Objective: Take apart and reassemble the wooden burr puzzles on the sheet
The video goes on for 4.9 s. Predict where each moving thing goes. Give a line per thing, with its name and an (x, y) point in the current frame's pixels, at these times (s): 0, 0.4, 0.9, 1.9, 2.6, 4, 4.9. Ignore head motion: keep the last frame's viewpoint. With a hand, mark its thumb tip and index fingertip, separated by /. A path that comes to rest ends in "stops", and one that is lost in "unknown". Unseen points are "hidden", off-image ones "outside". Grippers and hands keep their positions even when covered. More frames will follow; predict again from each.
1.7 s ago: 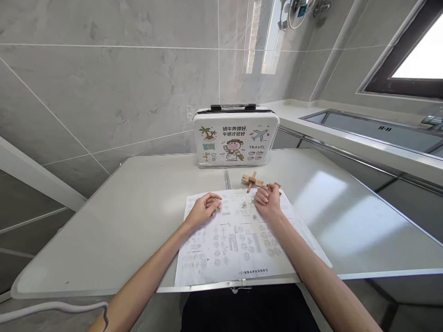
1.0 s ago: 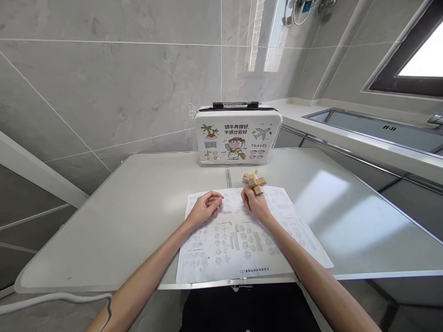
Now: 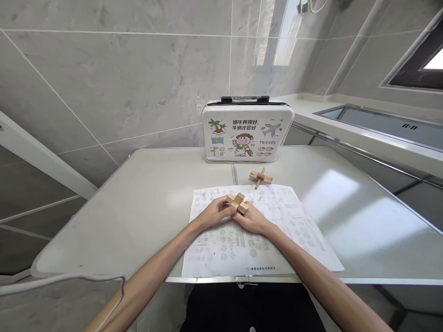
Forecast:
light wooden burr puzzle: (237, 203) (227, 194) (228, 196) (226, 195) (226, 195) (212, 187) (213, 200)
left hand: (238, 207)/(242, 208) (230, 200)/(232, 194) (233, 206)/(233, 197) (237, 206)/(229, 188) (236, 203)/(229, 188) (224, 189)/(211, 178) (213, 198)/(210, 183)
right hand: (231, 212)/(236, 219) (242, 190)/(235, 208) (232, 204)/(232, 213) (232, 204)/(233, 204) (233, 199)/(230, 195) (232, 199)/(231, 197) (236, 203)/(237, 200)

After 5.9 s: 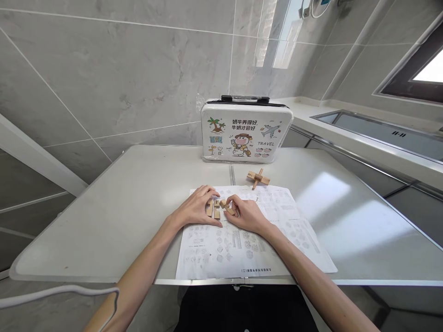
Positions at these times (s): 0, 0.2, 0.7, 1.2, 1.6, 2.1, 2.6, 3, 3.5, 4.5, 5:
light wooden burr puzzle: (217, 208) (218, 209) (212, 200) (206, 195) (201, 191) stops
left hand: (222, 227)/(222, 199) (228, 229)/(228, 202) (222, 206)/(219, 193) (220, 199)/(220, 186) (226, 210)/(230, 202) (225, 209)/(229, 202) (225, 209)/(229, 202) (225, 209)/(229, 201) (224, 209)/(229, 201) (226, 209)/(229, 199) (226, 209)/(230, 204)
right hand: (227, 212)/(228, 206) (226, 214)/(227, 207) (230, 207)/(227, 205) (230, 207)/(227, 207) (232, 208)/(228, 209) (232, 208)/(228, 208) (231, 208)/(228, 209) (231, 207)/(229, 209) (231, 208)/(228, 209) (244, 191)/(252, 174) (251, 188)/(258, 173)

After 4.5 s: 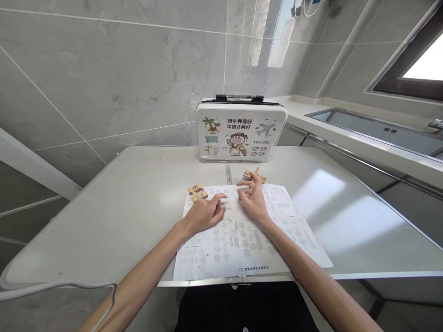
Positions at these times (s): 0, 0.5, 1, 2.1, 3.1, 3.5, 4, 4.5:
darker wooden cross puzzle: (254, 176) (252, 177) (249, 176) (223, 199) (222, 203) (222, 203) (223, 202) (225, 194)
left hand: (222, 209)/(226, 199) (223, 209)/(227, 204) (223, 209)/(227, 203) (232, 215)/(224, 187) (232, 218)/(222, 191) (233, 219)/(223, 192) (234, 221)/(225, 192) (233, 218)/(221, 186)
right hand: (240, 191)/(248, 174) (247, 188)/(254, 172) (249, 179)/(250, 182) (232, 195)/(230, 196) (230, 196)/(229, 199) (229, 196)/(229, 199) (231, 194)/(229, 197) (241, 186)/(239, 187)

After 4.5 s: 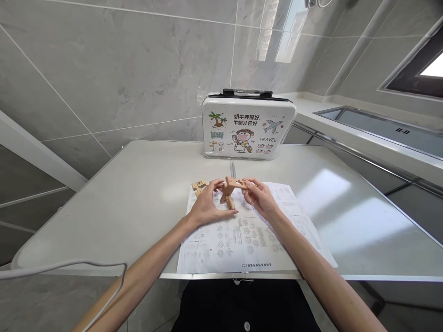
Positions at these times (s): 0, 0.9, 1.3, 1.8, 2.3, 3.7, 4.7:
darker wooden cross puzzle: (230, 190) (222, 186) (222, 189) (223, 191) (228, 192) (232, 196) (232, 190)
left hand: (237, 214)/(226, 182) (219, 183)/(225, 181) (213, 179)/(230, 184) (214, 179)/(230, 184) (225, 193)/(233, 187) (232, 195)/(237, 192) (228, 190)/(230, 186)
right hand: (246, 182)/(243, 183) (235, 191)/(240, 192) (234, 195)/(235, 194) (235, 193)/(237, 193) (229, 201)/(227, 188) (228, 199)/(228, 197) (234, 192)/(234, 190)

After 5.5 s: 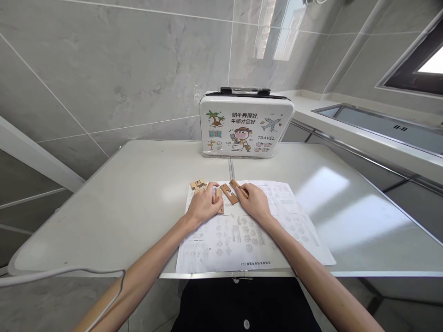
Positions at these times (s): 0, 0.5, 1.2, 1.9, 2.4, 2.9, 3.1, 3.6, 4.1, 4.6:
darker wooden cross puzzle: (229, 194) (229, 194) (229, 194) (226, 194) (220, 193) (218, 192) stops
left hand: (220, 197)/(221, 188) (218, 197)/(220, 190) (219, 196)/(219, 190) (233, 208)/(226, 189) (229, 207)/(214, 178) (224, 203)/(215, 181) (223, 202)/(214, 181) (207, 178)/(204, 177) (183, 168)/(188, 173) (184, 169)/(188, 173)
right hand: (237, 188)/(240, 195) (237, 189)/(240, 194) (238, 189)/(240, 193) (236, 190)/(235, 193) (231, 195)/(229, 194) (227, 201)/(223, 193) (228, 199)/(221, 193) (233, 196)/(227, 194) (238, 199)/(233, 205) (237, 201)/(233, 207)

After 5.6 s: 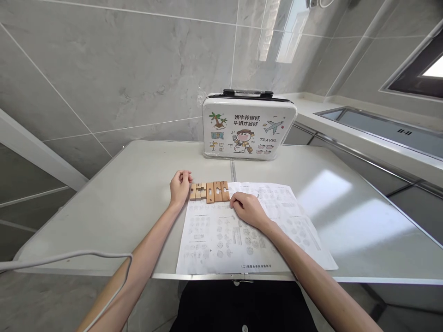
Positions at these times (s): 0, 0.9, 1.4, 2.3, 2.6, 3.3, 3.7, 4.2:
light wooden burr puzzle: (198, 191) (198, 191) (198, 191) (200, 187) (201, 188) (202, 188) (202, 187) (245, 201)
left hand: (188, 172)/(191, 175) (191, 174)/(194, 177) (201, 178)/(202, 181) (212, 189)/(206, 184) (217, 193)/(206, 185) (216, 188)/(203, 185) (215, 185)/(202, 184) (251, 207)/(238, 193)
right hand: (238, 203)/(233, 209) (238, 203)/(233, 209) (238, 204)/(233, 209) (238, 203)/(233, 209) (238, 203)/(233, 209) (238, 203)/(233, 209) (238, 203)/(233, 209) (243, 190)/(230, 195)

